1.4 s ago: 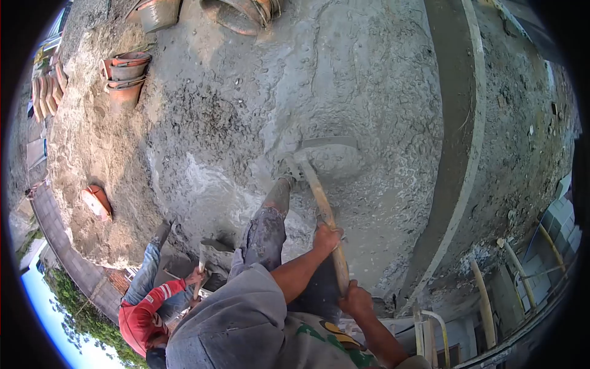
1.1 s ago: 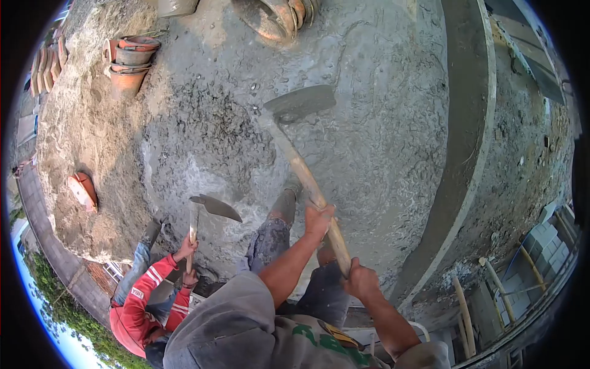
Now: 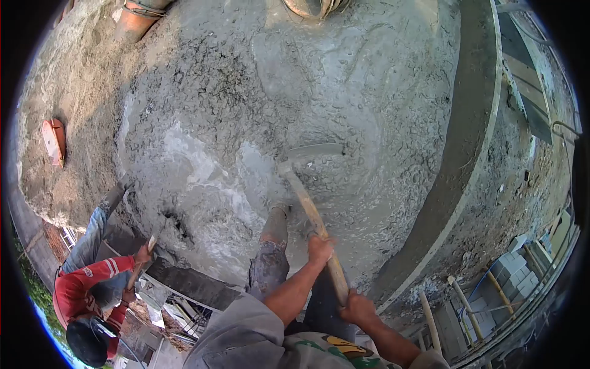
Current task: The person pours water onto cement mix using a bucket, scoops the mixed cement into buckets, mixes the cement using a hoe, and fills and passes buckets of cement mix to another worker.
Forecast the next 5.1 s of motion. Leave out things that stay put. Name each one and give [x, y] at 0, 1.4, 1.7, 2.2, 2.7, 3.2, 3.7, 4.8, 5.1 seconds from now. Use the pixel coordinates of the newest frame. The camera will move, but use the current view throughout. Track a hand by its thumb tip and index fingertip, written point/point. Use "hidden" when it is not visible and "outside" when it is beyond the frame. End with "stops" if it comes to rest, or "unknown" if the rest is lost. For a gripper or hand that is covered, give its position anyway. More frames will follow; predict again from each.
hoe with wooden handle: [312, 214] [232, 66] [229, 120] [291, 205] [243, 109] [317, 239] [305, 126] [392, 125] [397, 116]
left hand: [334, 240]/[331, 241] [228, 63]/[217, 65] [233, 122]/[224, 123] [306, 222]/[290, 218] [252, 107]/[243, 110] [340, 258]/[328, 254] [327, 141]/[314, 140] [140, 95]/[152, 94] [161, 200]/[167, 202]
right hand: [340, 309]/[354, 297] [227, 122]/[240, 113] [240, 190]/[251, 182] [316, 301]/[333, 285] [263, 170]/[273, 161] [353, 320]/[364, 308] [326, 214]/[336, 205] [414, 174]/[424, 175] [419, 148]/[420, 153]

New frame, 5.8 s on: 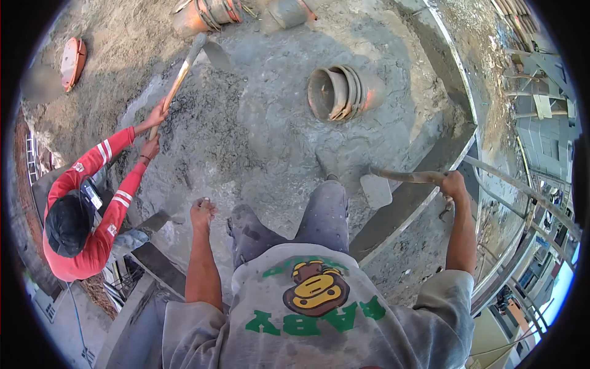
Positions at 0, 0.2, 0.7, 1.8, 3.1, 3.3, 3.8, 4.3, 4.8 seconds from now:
hoe with wooden handle: [406, 176] [410, 162] stops
cement-stained orange bucket: [329, 94] [329, 94] [325, 95] [301, 141] [247, 268] [248, 307] outside outside hidden
left hand: [206, 200]/[208, 201] [296, 212]/[292, 212] [283, 205]/[283, 209] [269, 178]/[277, 176] [232, 304]/[237, 301] [234, 347]/[239, 344] outside outside [270, 203]/[271, 202]
right hand: [439, 181]/[442, 182] [436, 176]/[438, 169] [332, 80]/[337, 72] [316, 143]/[315, 127] [259, 266]/[259, 262] [253, 305]/[254, 301] outside [256, 345]/[251, 338] [343, 135]/[349, 125]

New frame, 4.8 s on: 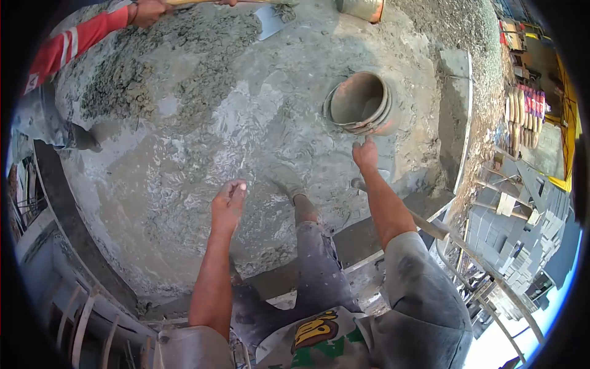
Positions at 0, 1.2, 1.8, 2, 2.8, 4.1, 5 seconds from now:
cement-stained orange bucket: [359, 101] [367, 142] [253, 163] [271, 168] [308, 80] [169, 266] outside
left hand: [243, 186]/[242, 185] [321, 142]/[319, 149] [328, 167]/[324, 178] [310, 186]/[304, 193] [270, 108]/[268, 114] [149, 309]/[152, 304] unknown
right hand: [357, 143]/[367, 136] [406, 138]/[408, 134] [342, 173]/[347, 169] [310, 172]/[313, 165] [307, 111]/[330, 102] [186, 264]/[186, 253] [148, 276]/[148, 266]

